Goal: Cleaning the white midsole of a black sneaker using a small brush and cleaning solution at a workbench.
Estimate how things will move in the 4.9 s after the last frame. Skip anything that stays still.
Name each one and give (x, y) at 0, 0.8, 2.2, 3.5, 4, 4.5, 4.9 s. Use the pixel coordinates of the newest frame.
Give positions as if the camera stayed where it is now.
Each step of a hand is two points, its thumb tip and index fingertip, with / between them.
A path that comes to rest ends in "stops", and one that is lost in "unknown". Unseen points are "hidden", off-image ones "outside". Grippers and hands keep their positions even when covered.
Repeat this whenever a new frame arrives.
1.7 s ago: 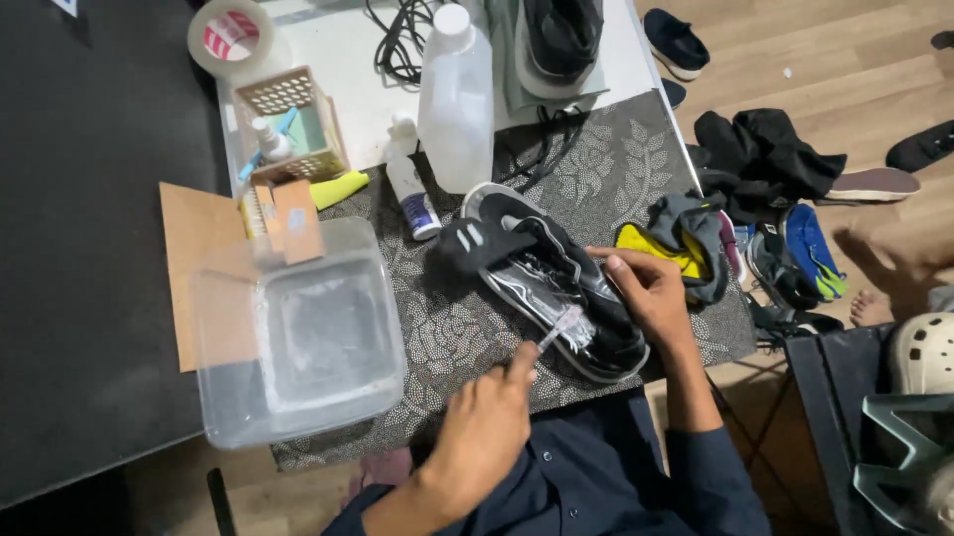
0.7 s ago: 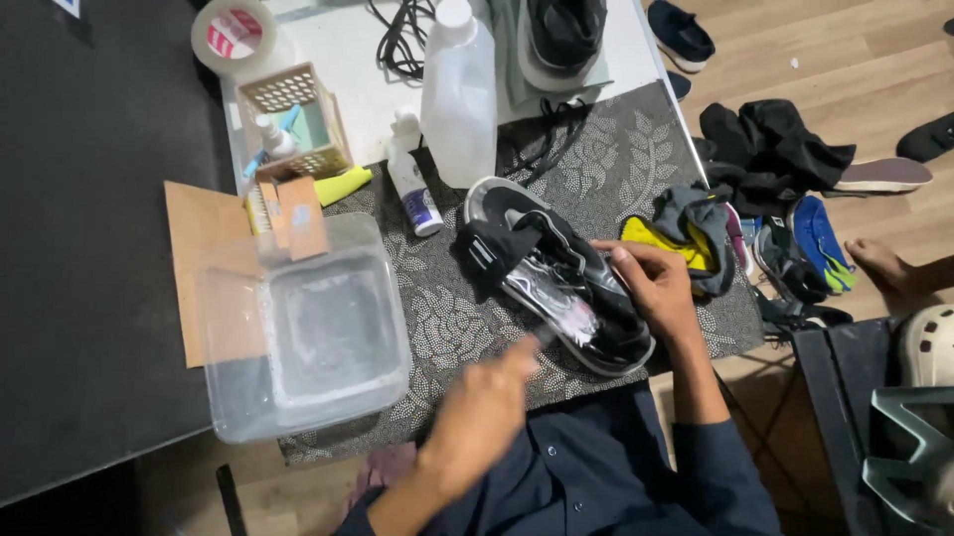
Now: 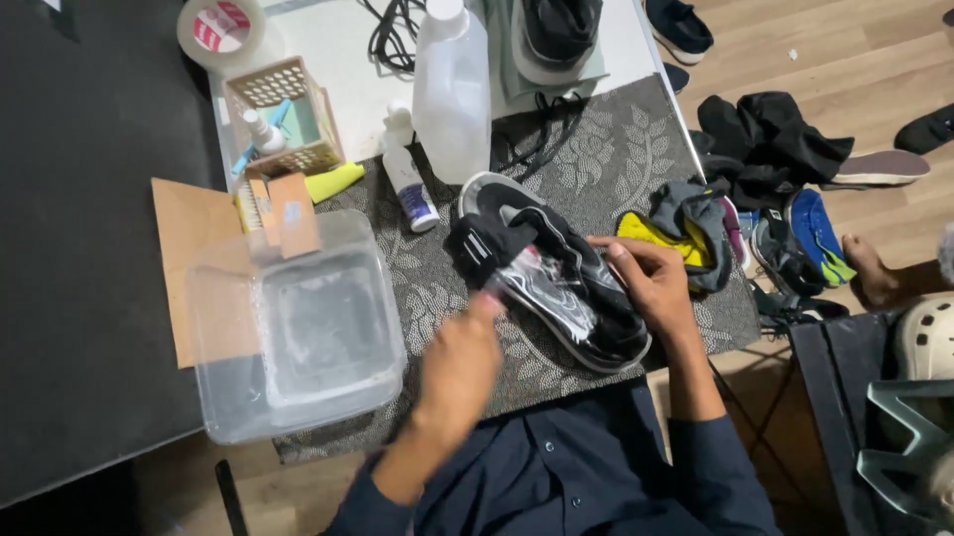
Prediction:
red toothbrush: (493, 293) (534, 304) (579, 249) (436, 362) (435, 368) (430, 368) (419, 358)
left hand: (496, 310)/(488, 308) (520, 351)/(544, 312) (563, 372)/(554, 351) (282, 435)/(226, 404) (279, 431)/(226, 394) (271, 423)/(228, 386) (272, 456)/(240, 465)
right hand: (609, 244)/(589, 241) (606, 256)/(599, 233) (619, 285)/(599, 227) (467, 383)/(429, 385) (448, 376)/(417, 373) (463, 383)/(435, 387) (467, 372)/(457, 370)

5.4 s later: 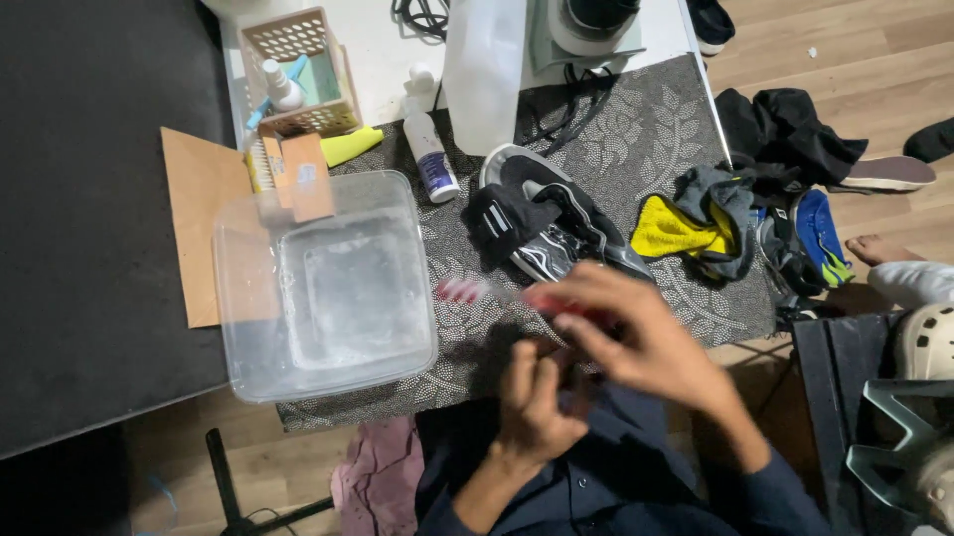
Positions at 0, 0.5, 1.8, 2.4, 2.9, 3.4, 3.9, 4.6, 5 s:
black sneaker with white midsole: (563, 241) (573, 248) (542, 267) stops
red toothbrush: (525, 296) (666, 215) (634, 283) (644, 264) (634, 229) (627, 240) (613, 240) (618, 226) (624, 217)
left hand: (585, 371)/(572, 358) (637, 344)/(629, 335) (536, 341)/(512, 313) (539, 341)/(515, 317) (540, 341)/(517, 321) stops
right hand: (555, 322)/(524, 300) (677, 244)/(673, 225) (658, 319)/(633, 277) (666, 294)/(645, 254) (667, 275)/(633, 217) (656, 278)/(631, 257) (612, 257)/(615, 244) (636, 256)/(616, 220) (640, 252)/(622, 213)

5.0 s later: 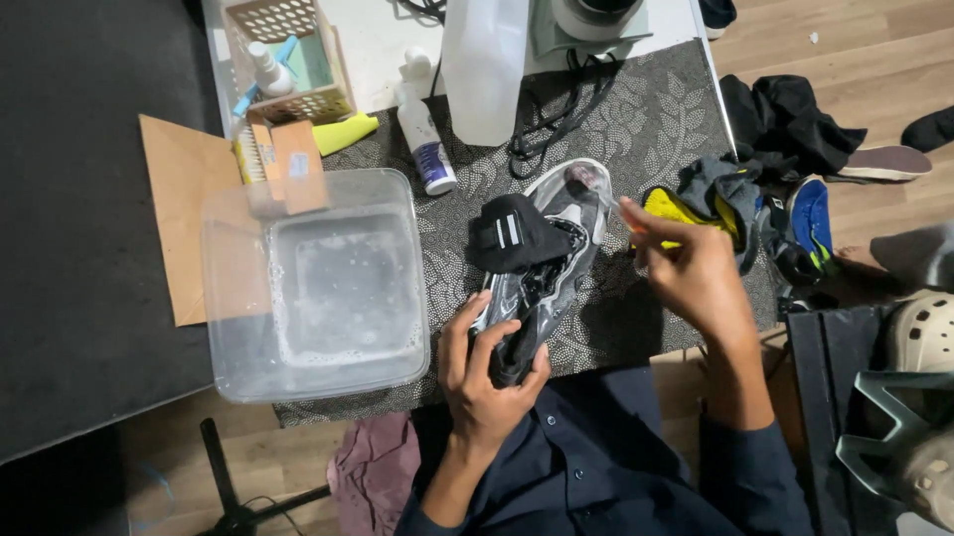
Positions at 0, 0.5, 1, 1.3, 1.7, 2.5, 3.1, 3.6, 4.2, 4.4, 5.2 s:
red toothbrush: (623, 210) (577, 250) (618, 211) (618, 211) (585, 249) (601, 239) (601, 219) (617, 207) (585, 223) (553, 248) (620, 209)
right hand: (639, 247)/(621, 207) (601, 291)/(564, 243) (642, 262)/(618, 204) (650, 263)/(617, 206) (611, 287)/(576, 244) (652, 296)/(594, 227) (639, 274)/(598, 209) (651, 262)/(616, 198) (610, 260)/(580, 216) (589, 284)/(551, 244) (637, 247)/(615, 201)

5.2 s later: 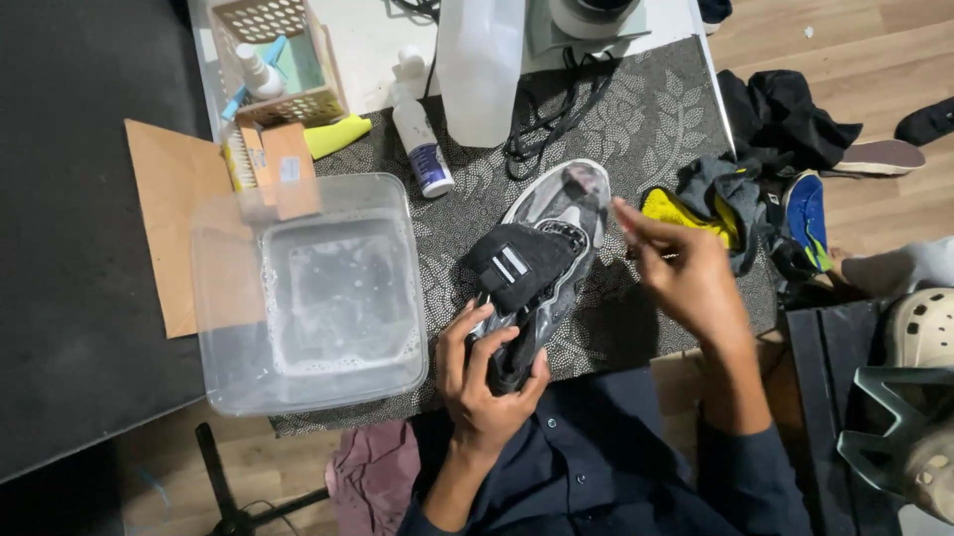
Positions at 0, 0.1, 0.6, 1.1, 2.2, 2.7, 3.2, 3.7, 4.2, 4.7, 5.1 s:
red toothbrush: (620, 210) (584, 232) (569, 236) (595, 205) (584, 234) (615, 204) (645, 212) (633, 217) (614, 217) (578, 239) (587, 229)
right hand: (637, 249)/(615, 203) (604, 269)/(578, 229) (603, 272)/(562, 229) (616, 243)/(592, 199) (627, 282)/(588, 239) (635, 242)/(608, 198) (660, 249)/(650, 206) (645, 251)/(631, 211) (626, 258)/(608, 216) (601, 278)/(577, 235) (605, 263)/(583, 222)

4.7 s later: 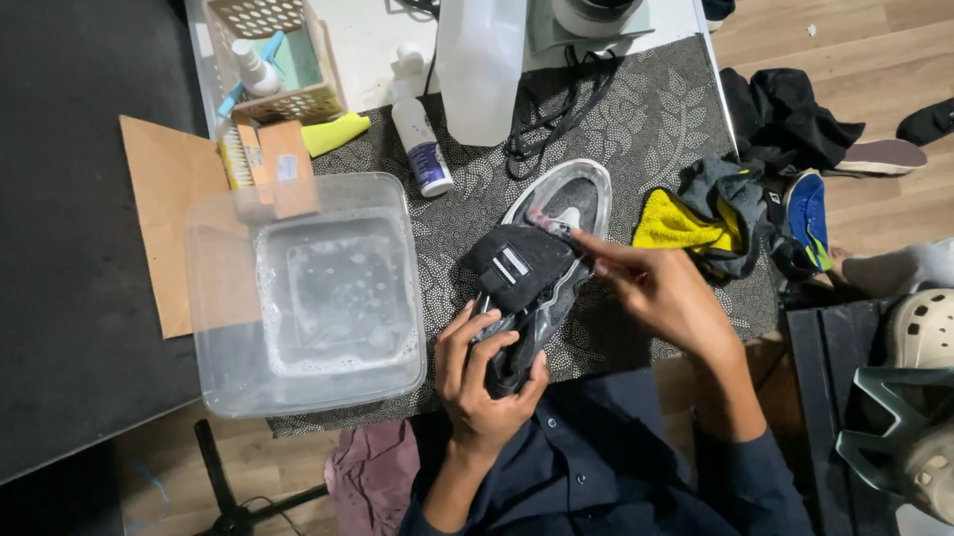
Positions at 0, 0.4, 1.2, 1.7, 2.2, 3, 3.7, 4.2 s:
red toothbrush: (578, 238) (588, 229) (615, 209) (592, 227) (597, 216) (590, 227) (611, 208) (619, 203)
right hand: (602, 278)/(577, 235) (605, 263)/(583, 221) (625, 243)/(613, 202) (618, 276)/(589, 220) (618, 257)/(594, 208) (621, 275)/(585, 220) (631, 246)/(607, 201) (625, 238)/(614, 197)

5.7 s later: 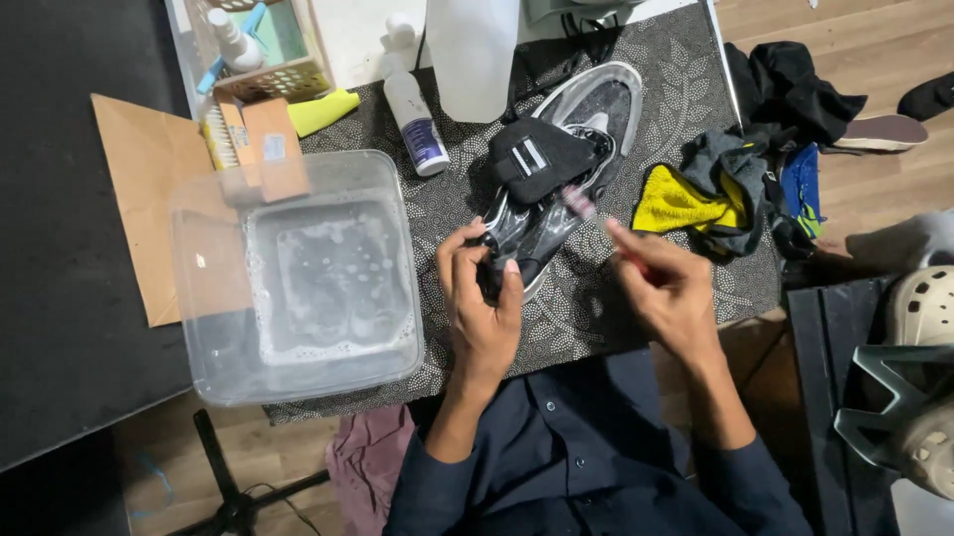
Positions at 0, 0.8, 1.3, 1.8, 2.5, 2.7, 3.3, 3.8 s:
red toothbrush: (613, 229) (624, 222) (587, 253) (564, 271) (642, 218) (579, 288) (633, 219) (608, 228)
left hand: (510, 261)/(498, 263) (497, 267)/(495, 271) (499, 272)/(496, 274) (493, 273)/(495, 272) stops
right hand: (620, 261)/(607, 228) (635, 255)/(618, 226) (599, 283)/(581, 274) (587, 299)/(558, 280) (647, 255)/(632, 215) (598, 312)/(573, 289) (638, 254)/(629, 210) (621, 270)/(602, 229)

